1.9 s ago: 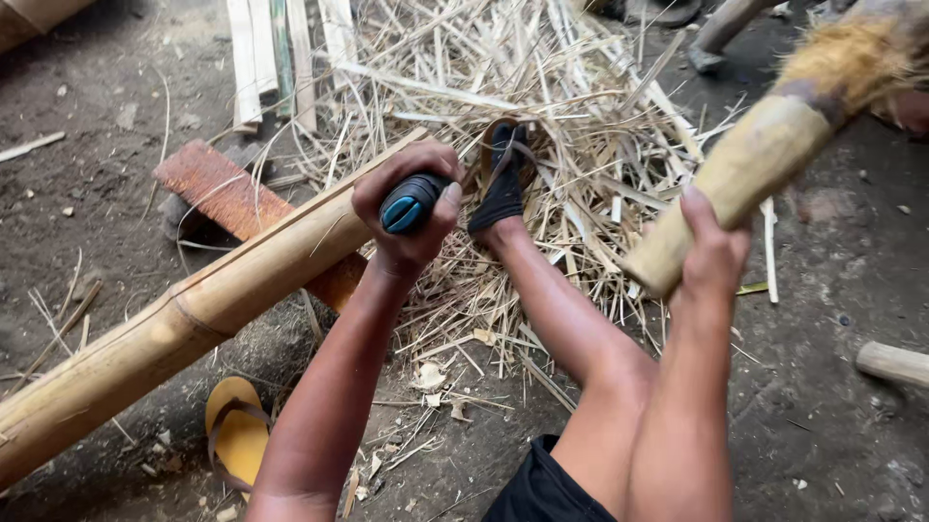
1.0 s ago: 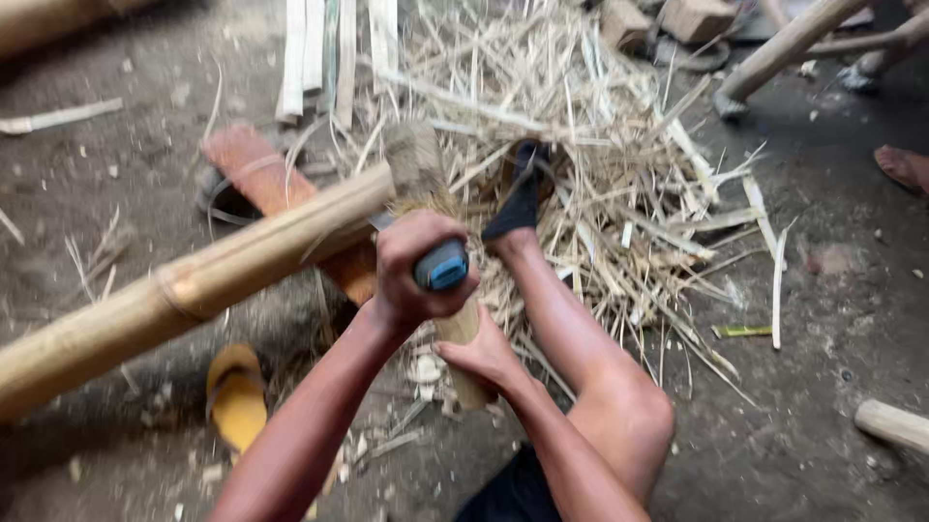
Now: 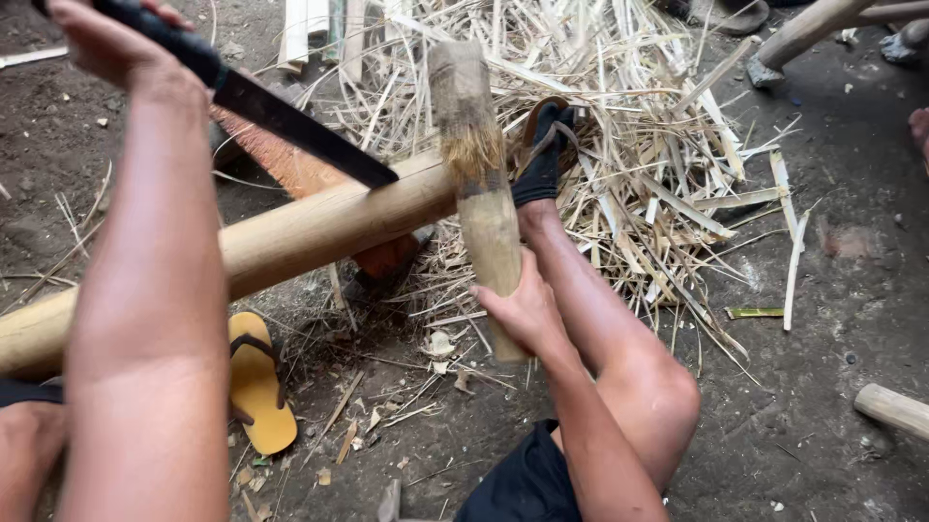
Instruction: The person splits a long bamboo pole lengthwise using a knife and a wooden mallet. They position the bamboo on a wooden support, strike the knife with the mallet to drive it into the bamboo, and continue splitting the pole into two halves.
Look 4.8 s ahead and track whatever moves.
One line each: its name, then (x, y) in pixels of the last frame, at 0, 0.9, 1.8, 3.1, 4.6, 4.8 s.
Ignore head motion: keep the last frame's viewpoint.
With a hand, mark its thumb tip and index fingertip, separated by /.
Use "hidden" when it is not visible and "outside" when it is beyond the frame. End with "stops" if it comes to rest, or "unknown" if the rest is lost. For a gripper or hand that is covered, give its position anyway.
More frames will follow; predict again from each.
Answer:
knife with black and blue handle: (247, 99) (263, 120) (91, 255) (190, 254) outside (13, 289)
wooden mallet: (482, 200) (676, 181) (523, 177) (468, 247) (575, 238) (223, 349)
left hand: outside/(111, 5) (177, 52)/(182, 46) (121, 211)/(90, 189) (134, 264)/(135, 239) outside (12, 278)/outside
right hand: (480, 287)/(518, 242) (651, 253)/(629, 242) (421, 277)/(432, 244) (479, 325)/(477, 310) (463, 280)/(449, 264) (235, 396)/(247, 373)

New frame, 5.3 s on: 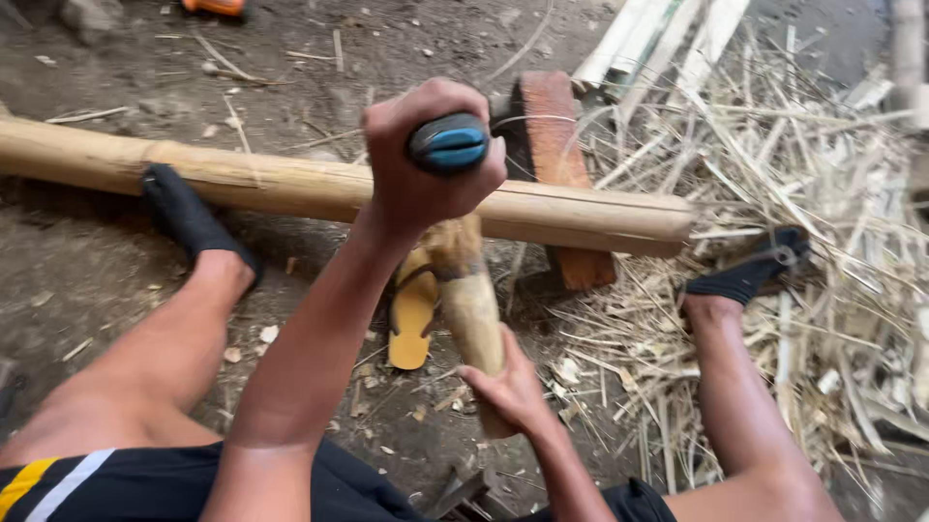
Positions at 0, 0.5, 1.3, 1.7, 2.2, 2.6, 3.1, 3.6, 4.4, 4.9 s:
knife with black and blue handle: (449, 145) (506, 220) (532, 215) (541, 228) (496, 197) (487, 198) (510, 207) (520, 223) (537, 244) (800, 304)
wooden mallet: (464, 297) (529, 318) stops
long bamboo pole: (327, 191) (327, 191) (418, 178) (406, 195) (430, 181) (442, 185) (415, 186) stops
left hand: (485, 145)/(471, 126) (526, 212)/(519, 190) (524, 205)/(512, 185) (529, 209)/(519, 186) (472, 188)/(467, 165) (466, 195)/(460, 179) (494, 214)/(488, 196) (511, 228)/(504, 207) (530, 242)/(523, 211) (845, 414)/(855, 394)
right hand: (465, 373)/(492, 323) (621, 282)/(646, 276) (665, 262)/(654, 255) (669, 253)/(646, 285) (717, 199)/(711, 224) (723, 204)/(707, 221) (585, 246)/(615, 233) (563, 245)/(612, 237) (633, 241)/(614, 244) (699, 266)/(658, 250)

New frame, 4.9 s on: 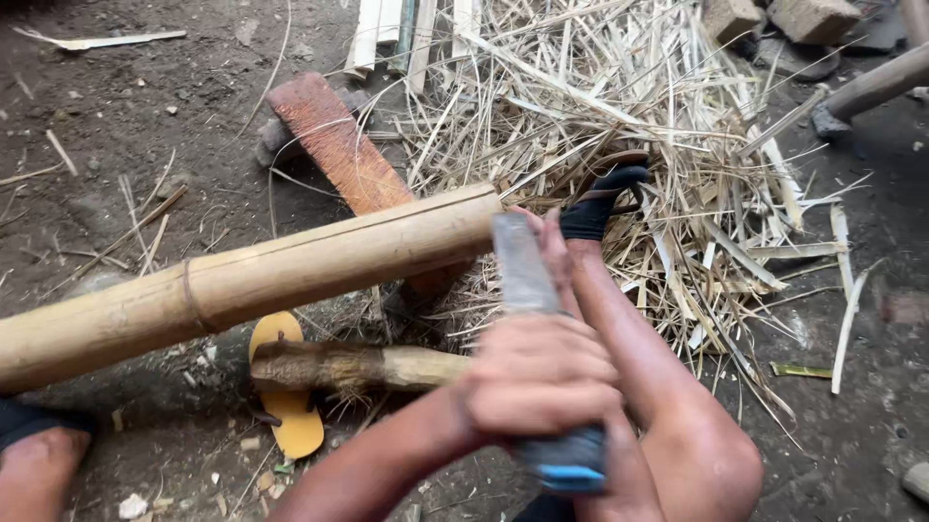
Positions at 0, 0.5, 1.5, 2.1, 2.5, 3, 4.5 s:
knife with black and blue handle: (534, 304) (553, 296) (474, 256) (500, 215) (447, 207) (327, 209) (244, 156)
wooden mallet: (374, 367) (374, 367) (442, 380) outside (592, 303) (367, 297) (309, 294)
left hand: (610, 420)/(608, 396) (608, 435)/(617, 401) (528, 246)/(520, 236) (547, 199)/(537, 188) (485, 186)/(469, 173) (371, 195)/(356, 176) (175, 82)/(179, 94)
right hand: (549, 210)/(507, 211) (554, 221)/(533, 211) (494, 436)/(501, 394) (764, 333)/(744, 322) (572, 363)/(577, 318) (368, 362)/(389, 312) (393, 291)/(390, 276)

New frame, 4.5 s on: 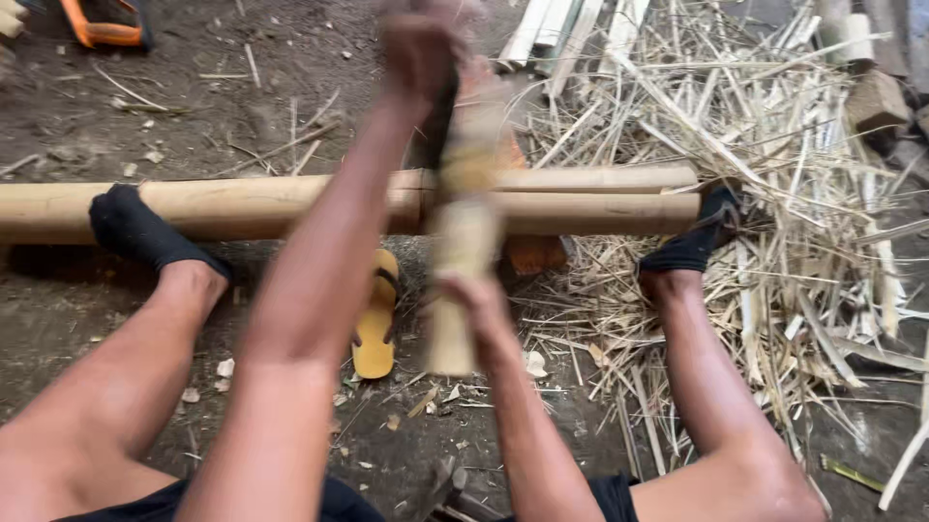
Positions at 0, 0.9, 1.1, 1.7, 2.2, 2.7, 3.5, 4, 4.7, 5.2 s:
knife with black and blue handle: (437, 101) (409, 256) (396, 233) (572, 315) (788, 306) (777, 298) (740, 223) (765, 194) (627, 74) (588, 24)
wooden mallet: (467, 225) (584, 243) (594, 265) (670, 250) (757, 266) (751, 262) outside (788, 263) (739, 197) (543, 203)
left hand: (417, 26)/(412, 37) (473, 276)/(469, 272) (476, 271)/(464, 270) (666, 407)/(666, 381) (837, 441)/(883, 427) (830, 421)/(861, 407) (788, 227)/(804, 212) (824, 178)/(831, 157) (649, 66)/(644, 44) (632, 53)/(607, 37)
right hand: (521, 250)/(507, 243) (562, 309)/(578, 285) (569, 323)/(585, 302) (600, 332)/(618, 314) (637, 343)/(647, 328) (642, 347)/(650, 332) (767, 365)/(777, 345) (648, 302)/(668, 267) (652, 289)/(657, 262) (505, 279)/(513, 265)

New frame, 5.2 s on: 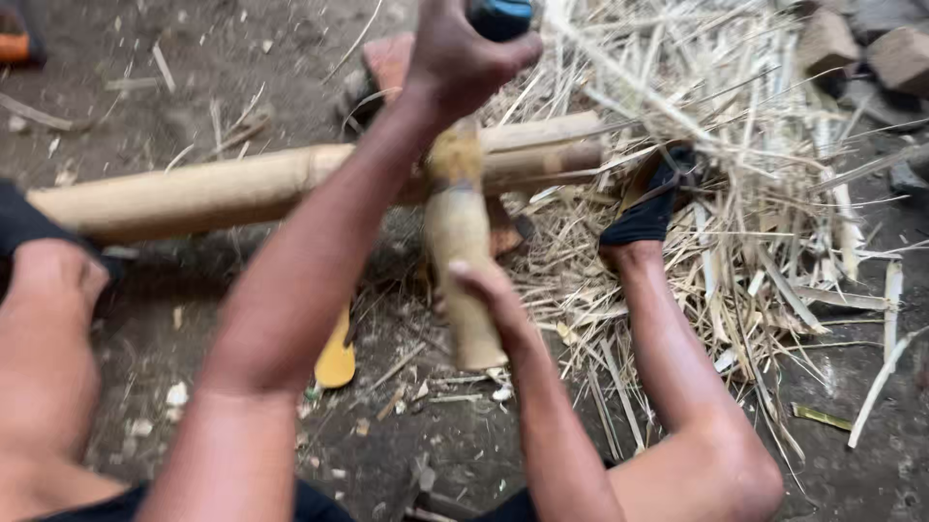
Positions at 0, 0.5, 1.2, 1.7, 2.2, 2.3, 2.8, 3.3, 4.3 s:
knife with black and blue handle: (493, 22) (304, 99) (291, 93) (285, 227) outside (46, 237) outside (107, 194) (443, 97)
wooden mallet: (459, 225) (523, 217) (287, 264) (455, 254) (435, 325) (435, 316) (383, 298) (383, 298) (441, 348)
long bamboo pole: (269, 186) (269, 186) (269, 186) (269, 186) (269, 186) (269, 186) (227, 215) (327, 192) (331, 211)
left hand: (544, 50)/(517, 34) (227, 8)/(252, 6) (331, 102)/(296, 62) (358, 280)/(355, 256) (90, 289)/(59, 248) outside outside (68, 222)/(28, 181) (440, 81)/(430, 46)
right hand: (453, 293)/(467, 274) (460, 257)/(471, 243) (339, 317)/(366, 286) (504, 355)/(537, 287) (471, 356)/(488, 312) (450, 340)/(464, 298) (337, 232)/(325, 153) (492, 214)/(469, 147) (488, 410)/(495, 383)

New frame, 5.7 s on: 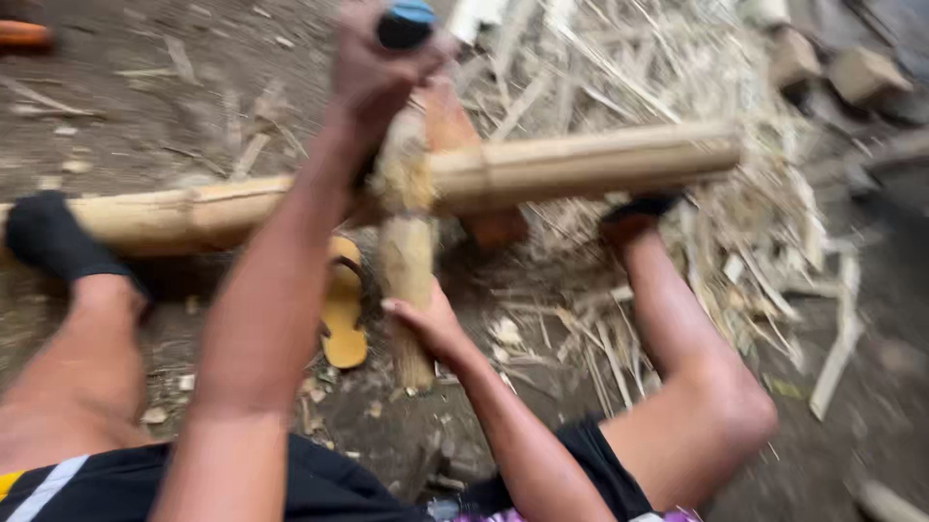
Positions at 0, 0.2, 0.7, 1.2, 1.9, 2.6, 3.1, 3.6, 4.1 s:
knife with black and blue handle: (389, 87) (401, 93) (426, 137) (417, 106) (269, 112) (184, 119) (142, 120) (118, 133) (20, 169)
wooden mallet: (406, 239) (434, 236) (443, 277) (712, 203) (682, 186) (641, 205) (333, 207) (97, 255) (297, 267)
left hand: (436, 47)/(427, 51) (443, 72)/(430, 77) (490, 104)/(470, 87) (437, 50)/(440, 46) (212, 56)/(213, 46) (134, 51)/(142, 42) (9, 63)/(50, 78) (220, 114)/(207, 117) outside
right hand: (403, 306)/(419, 272) (426, 304)/(442, 285) (416, 326)/(451, 275) (646, 301)/(640, 271) (664, 255)/(647, 235) (637, 246)/(621, 223) (405, 287)/(407, 287) (222, 341)/(239, 310) (395, 337)/(419, 291)

